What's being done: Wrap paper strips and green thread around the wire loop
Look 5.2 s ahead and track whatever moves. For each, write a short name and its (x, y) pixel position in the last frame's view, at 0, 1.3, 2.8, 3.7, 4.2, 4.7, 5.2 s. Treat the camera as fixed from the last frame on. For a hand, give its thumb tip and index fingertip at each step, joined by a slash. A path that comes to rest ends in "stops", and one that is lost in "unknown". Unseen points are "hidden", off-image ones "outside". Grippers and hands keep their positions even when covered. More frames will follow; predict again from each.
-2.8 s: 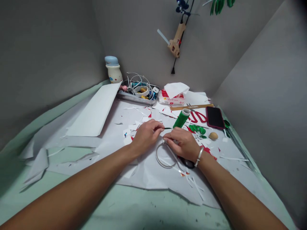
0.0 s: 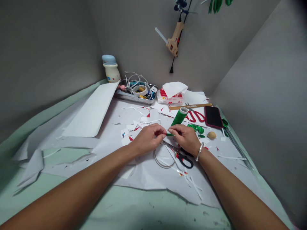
thin green thread-wrapped paper strip and wire: (168, 134) (165, 130) (167, 130) (165, 132) (165, 128) (166, 128) (168, 130)
left hand: (163, 136)/(167, 137) (160, 131)/(163, 133) (163, 131)/(166, 132) (161, 132)/(164, 134) (160, 130)/(162, 131) (161, 130)/(164, 131) (163, 130)/(166, 131)
right hand: (171, 131)/(168, 133) (167, 139)/(163, 140) (168, 136)/(165, 138) (167, 137)/(164, 138) (165, 140)/(162, 140) (166, 138)/(163, 139) (168, 134)/(165, 135)

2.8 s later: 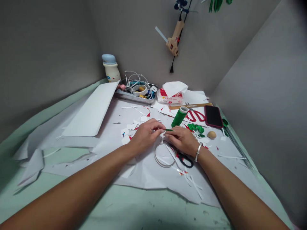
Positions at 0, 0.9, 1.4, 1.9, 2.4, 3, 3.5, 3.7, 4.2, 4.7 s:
right hand: (168, 136)/(165, 137) (167, 137)/(164, 137) (165, 139)/(162, 139) (166, 138)/(163, 139) (169, 134)/(166, 135) (168, 135)/(165, 137) (170, 132)/(167, 134) (166, 138)/(162, 139) (170, 130)/(168, 128) (168, 130)/(167, 129)

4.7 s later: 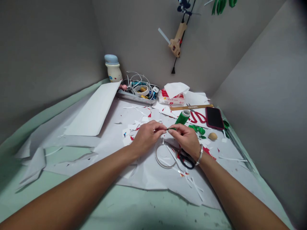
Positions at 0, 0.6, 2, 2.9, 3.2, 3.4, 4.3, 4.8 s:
thin green thread-wrapped paper strip and wire: (168, 129) (168, 128) (171, 138) (170, 129) (168, 137) (172, 135) (165, 128) (167, 126)
left hand: (164, 131)/(167, 131) (164, 130)/(168, 128) (165, 139)/(169, 140) (164, 131)/(168, 132) (163, 137)/(166, 139) (167, 135)/(170, 136) (160, 130)/(163, 132) (163, 128)/(164, 130)
right hand: (170, 131)/(169, 130) (170, 129)/(169, 129) (171, 131)/(169, 133) (169, 134)/(167, 136) (171, 133)/(168, 136) (172, 131)/(169, 133) (166, 139)/(163, 141) (167, 138)/(164, 139)

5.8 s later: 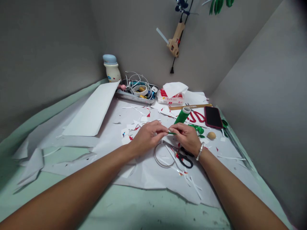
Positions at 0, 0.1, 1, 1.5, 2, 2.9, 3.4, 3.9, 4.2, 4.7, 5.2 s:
thin green thread-wrapped paper strip and wire: (170, 133) (166, 126) (172, 138) (170, 138) (168, 139) (165, 126) (167, 127) (170, 137) (171, 136) (166, 135) (164, 132)
left hand: (165, 133)/(168, 134) (162, 128)/(164, 129) (166, 137)/(169, 138) (164, 136)/(168, 139) (164, 137)/(167, 139) (160, 129)/(162, 130) (163, 130)/(164, 131) (165, 138)/(168, 140) (165, 137)/(169, 138) (161, 136)/(165, 138) (160, 133)/(164, 134)
right hand: (171, 131)/(168, 133) (168, 136)/(165, 138) (172, 130)/(170, 132) (171, 130)/(169, 132) (170, 132)/(167, 134) (166, 138)/(163, 139) (168, 135)/(166, 137) (172, 129)/(170, 131) (172, 129)/(170, 131) (169, 134)/(167, 136) (168, 136)/(166, 138)

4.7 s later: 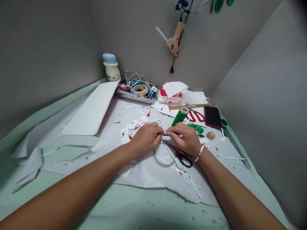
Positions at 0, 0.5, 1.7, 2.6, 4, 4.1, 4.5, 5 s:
thin green thread-wrapped paper strip and wire: (166, 135) (164, 131) (171, 137) (164, 130) (168, 129) (165, 127) (168, 129) (170, 131)
left hand: (161, 135)/(165, 137) (160, 132)/(163, 134) (163, 136)/(168, 138) (159, 132)/(163, 133) (162, 130)/(166, 131) (159, 130)/(163, 131) (162, 131)/(166, 132) (163, 131)/(167, 133)

